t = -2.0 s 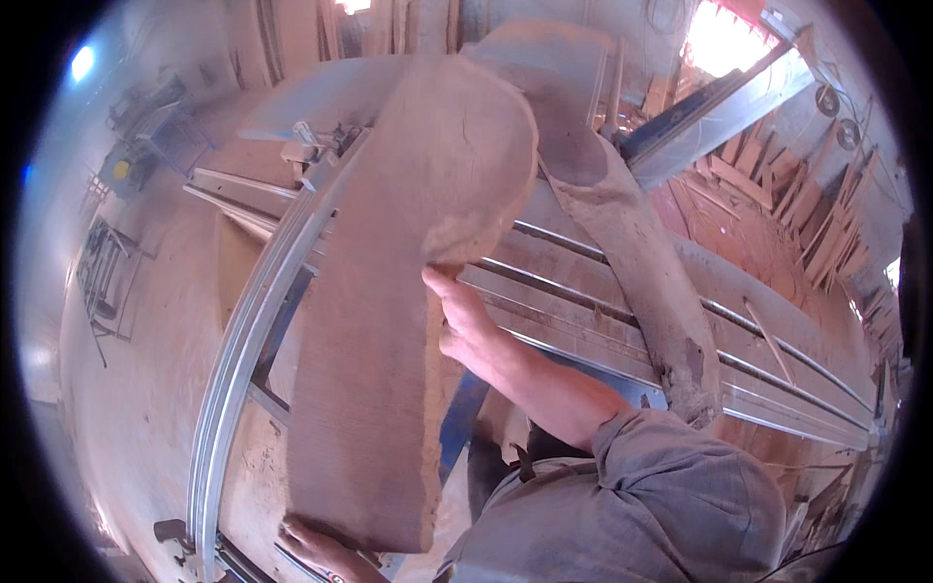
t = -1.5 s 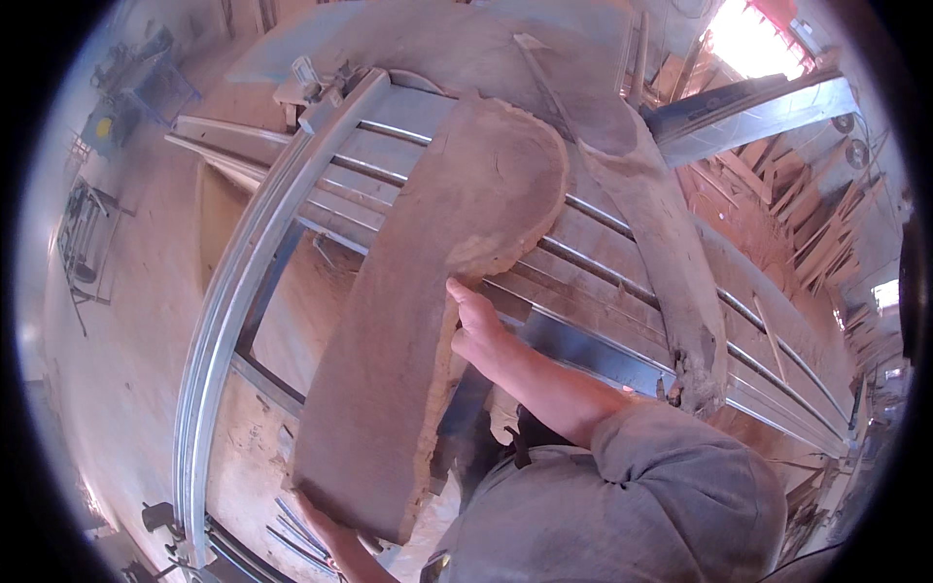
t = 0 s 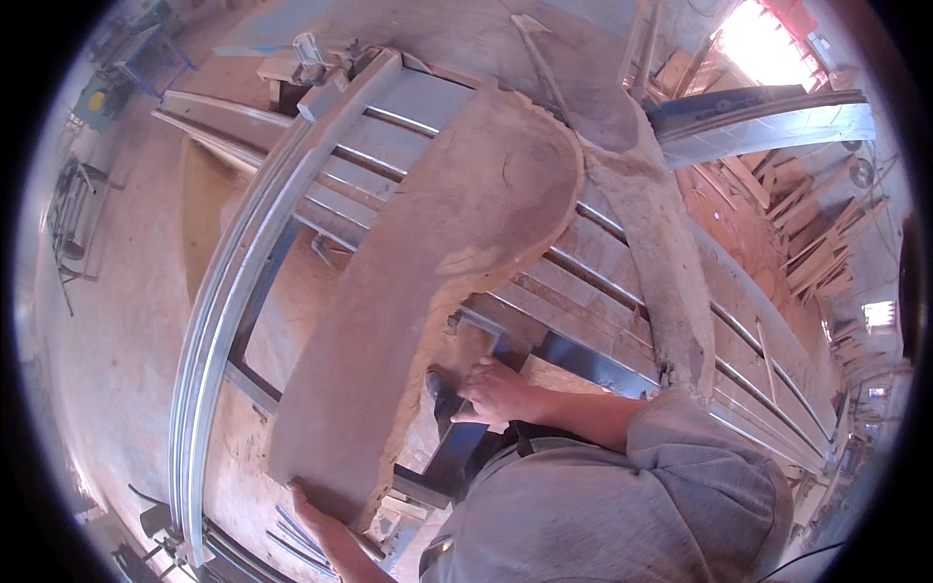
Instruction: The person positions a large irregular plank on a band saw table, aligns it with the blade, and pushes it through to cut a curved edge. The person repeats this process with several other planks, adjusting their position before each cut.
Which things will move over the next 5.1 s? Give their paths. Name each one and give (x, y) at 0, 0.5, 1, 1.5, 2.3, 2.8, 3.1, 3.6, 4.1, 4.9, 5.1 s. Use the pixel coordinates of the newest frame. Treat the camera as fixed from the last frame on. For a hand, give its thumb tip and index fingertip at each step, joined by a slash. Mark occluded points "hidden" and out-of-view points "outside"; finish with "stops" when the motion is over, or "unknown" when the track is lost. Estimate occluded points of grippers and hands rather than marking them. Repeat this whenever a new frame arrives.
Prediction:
dark live-edge plank with rounded end: (405, 284) (401, 269) (377, 249) (366, 265) (336, 284) (345, 244) (344, 234) (339, 237) (319, 269) stops
metal sliding saw table with fence: (547, 299) (498, 274) (498, 274) (498, 274) (498, 274) (492, 268) (486, 267) (482, 260) (463, 224) (470, 214) (472, 217)
left hand: (290, 484)/(304, 468) (281, 483)/(296, 469) (257, 440)/(272, 428) (259, 425)/(272, 422) (253, 408)/(266, 414) (231, 324)/(211, 319) (226, 315)/(210, 316) (229, 316)/(212, 317) (235, 303)/(219, 309) (246, 299)/(225, 304) (243, 299)/(223, 303)
right hand: (457, 421)/(471, 396) (439, 297)/(422, 302) (409, 333)/(418, 334) (453, 423)/(476, 405) (458, 398)/(462, 392) (352, 281)/(361, 296) (341, 277)/(345, 291) (338, 274)/(346, 291) (342, 247)/(345, 248) stops

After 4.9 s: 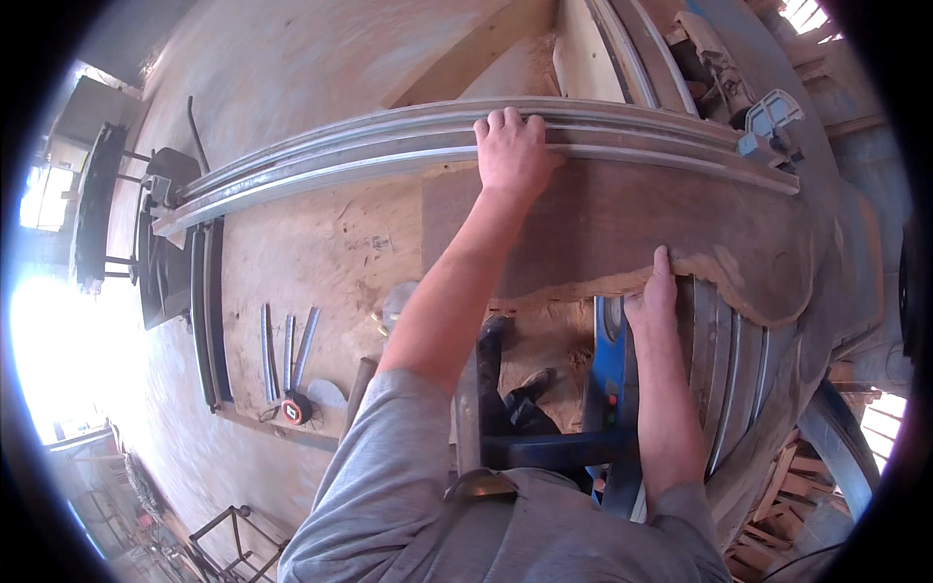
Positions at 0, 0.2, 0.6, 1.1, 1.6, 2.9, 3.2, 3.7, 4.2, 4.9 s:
dark live-edge plank with rounded end: (624, 226) (624, 227) (667, 220) (695, 223) stops
metal sliding saw table with fence: (714, 335) (712, 339) (678, 358) (690, 345) (685, 344) (667, 341) (668, 343) (666, 341) (665, 337) (659, 337)
left hand: (557, 158)/(535, 133) (553, 154)/(533, 129) (535, 150)/(521, 121) (566, 156)/(558, 115) (566, 150)/(553, 111) (560, 139)/(541, 103) (564, 139)/(546, 105) (564, 136)/(544, 104) stops
right hand: (663, 247)/(652, 245) (663, 245)/(650, 242) (642, 257)/(627, 276) (707, 249)/(721, 243) (700, 245)/(710, 242) (693, 245)/(698, 244) stops

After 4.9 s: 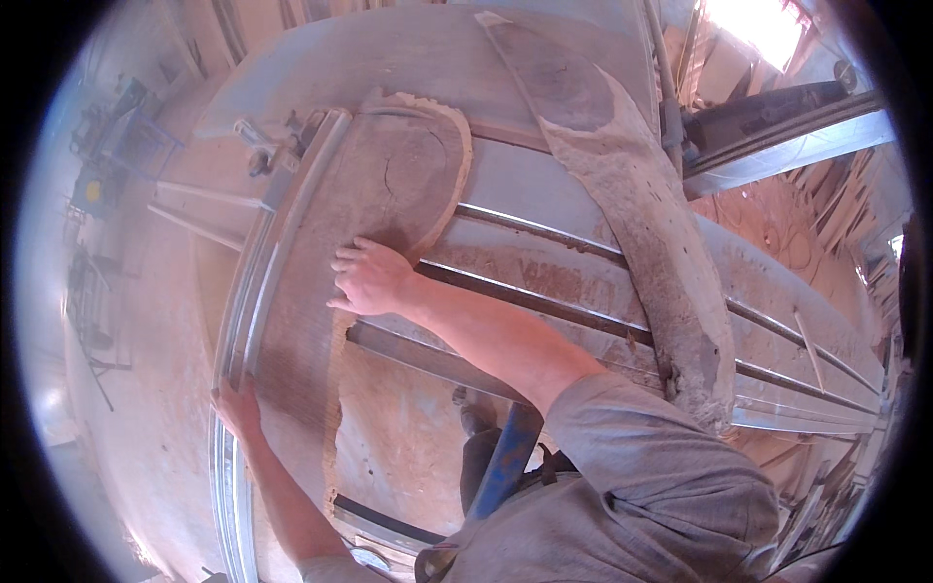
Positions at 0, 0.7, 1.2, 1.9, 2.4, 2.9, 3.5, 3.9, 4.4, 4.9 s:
dark live-edge plank with rounded end: (318, 291) (310, 298) (311, 306) (323, 366) (452, 476) (498, 486) (517, 495) (518, 531) (477, 498) (515, 452)
metal sliding saw table with fence: (503, 284) (499, 285) (468, 268) (613, 371) stops
left hand: (248, 379)/(227, 379) (251, 383)/(225, 381) (337, 421)/(310, 400) (333, 536)/(311, 507) (445, 566)/(432, 530) (471, 534)/(466, 517) (480, 522)/(484, 507) (448, 545)/(450, 524) (440, 543)/(448, 526) (490, 512)/(494, 500)
right hand: (336, 306)/(352, 286) (337, 301)/(349, 287) (340, 287)/(347, 270) (432, 443)/(421, 428) (538, 536)/(523, 535) (585, 504)/(574, 510) (613, 499)/(596, 512) (616, 551)/(594, 555) (673, 456)/(648, 460) (667, 447)/(641, 456)

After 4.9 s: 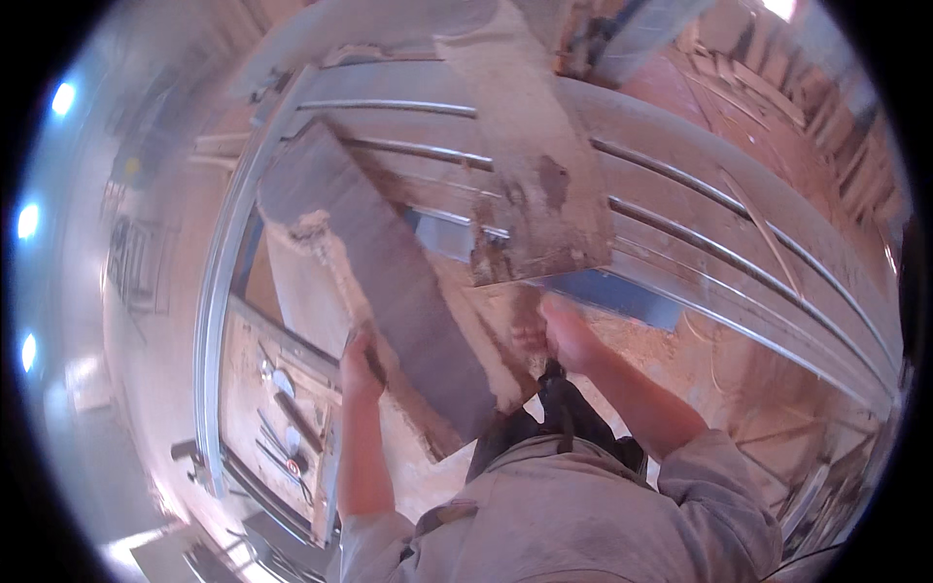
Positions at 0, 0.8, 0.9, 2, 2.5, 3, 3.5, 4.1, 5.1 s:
dark live-edge plank with rounded end: (391, 277) (439, 263) (439, 263) (503, 256) (503, 275) (496, 294) (524, 319) (647, 307) (766, 285)
left hand: (364, 330)/(372, 323) (411, 302)/(419, 295) (410, 303)/(418, 295) (324, 262)/(343, 266) (335, 259)/(355, 251) (333, 260)/(353, 235) (355, 262)/(374, 235) (574, 221)/(578, 219) (643, 288)/(632, 299)
right hand: (547, 300)/(527, 313) (558, 365)/(552, 346) (556, 367)/(550, 349) (673, 370)/(655, 355) (702, 413)/(685, 395) (725, 466)/(726, 445) (727, 449)/(732, 446) (743, 479)/(727, 472) (798, 448)/(789, 440)

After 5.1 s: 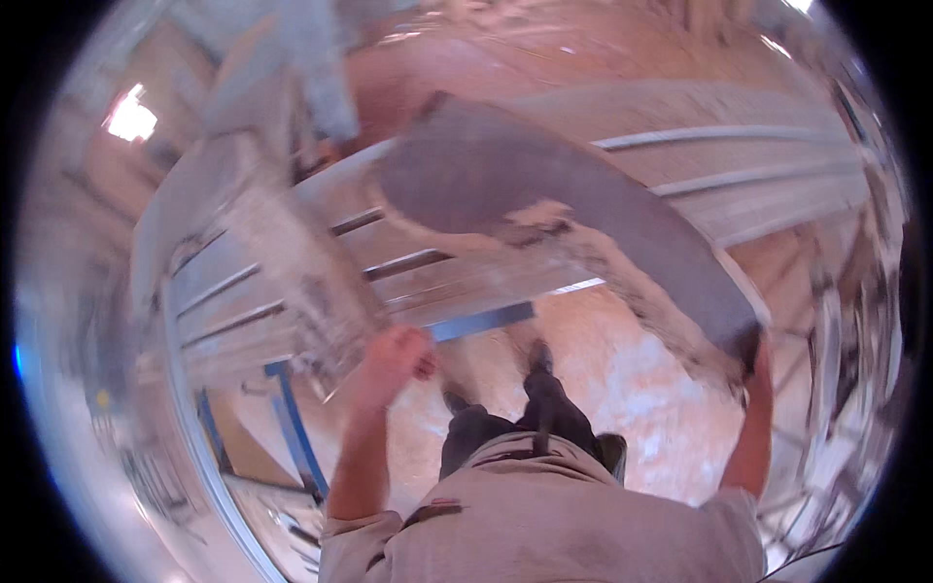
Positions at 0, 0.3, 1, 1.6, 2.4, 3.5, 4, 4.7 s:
dark live-edge plank with rounded end: (590, 219) (553, 197) stops
metal sliding saw table with fence: (386, 277) (386, 277) (236, 329) (312, 310) (294, 313) stops
thin wooden push stick: hidden hidden hidden hidden hidden hidden (625, 126) (227, 308)
left hand: (424, 334)/(429, 342) (387, 420)/(396, 427) (189, 434)/(193, 432) (194, 413)/(193, 412) (258, 320)/(253, 312) (261, 442)/(255, 437) (293, 444)/(288, 442) (194, 374)/(177, 359)
right hand: (764, 325)/(753, 320) (773, 311)/(783, 305) (463, 245)/(468, 246) (470, 233)/(474, 222) (621, 324)/(629, 328) (647, 164)/(648, 154) (586, 101)/(586, 106) (200, 264)/(197, 256)

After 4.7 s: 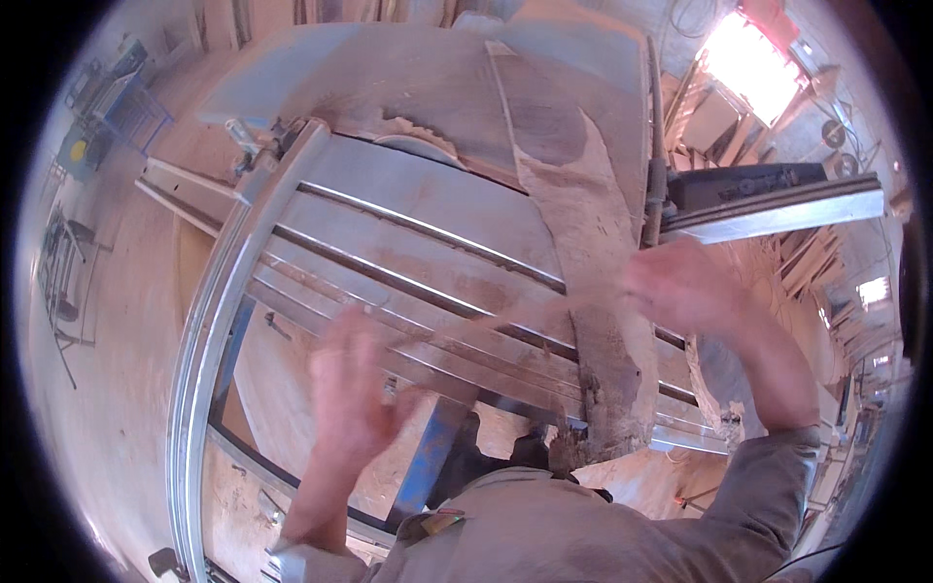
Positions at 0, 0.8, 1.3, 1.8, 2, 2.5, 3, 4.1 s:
thin wooden push stick: (510, 316) (444, 78) (394, 110) (433, 68) (422, 85) (478, 94) (533, 111) (767, 344)
small jagged wood offcut: (420, 131) (420, 131) (426, 134) (441, 124) (448, 131) (487, 152) (516, 184) (425, 287)
left hand: (392, 375)/(381, 333) (428, 315)/(430, 287) (337, 409)/(338, 398) (328, 413)/(328, 403) (331, 410)/(331, 401) (331, 414)/(331, 406) (489, 333)/(482, 313) (467, 295)/(472, 291)
right hand: (634, 295)/(640, 283) (531, 122)/(534, 112) (438, 92)/(442, 96) (478, 63)/(477, 65) (467, 78)/(467, 80) (524, 84)/(524, 85) (581, 110)/(580, 109) (765, 399)/(759, 400)

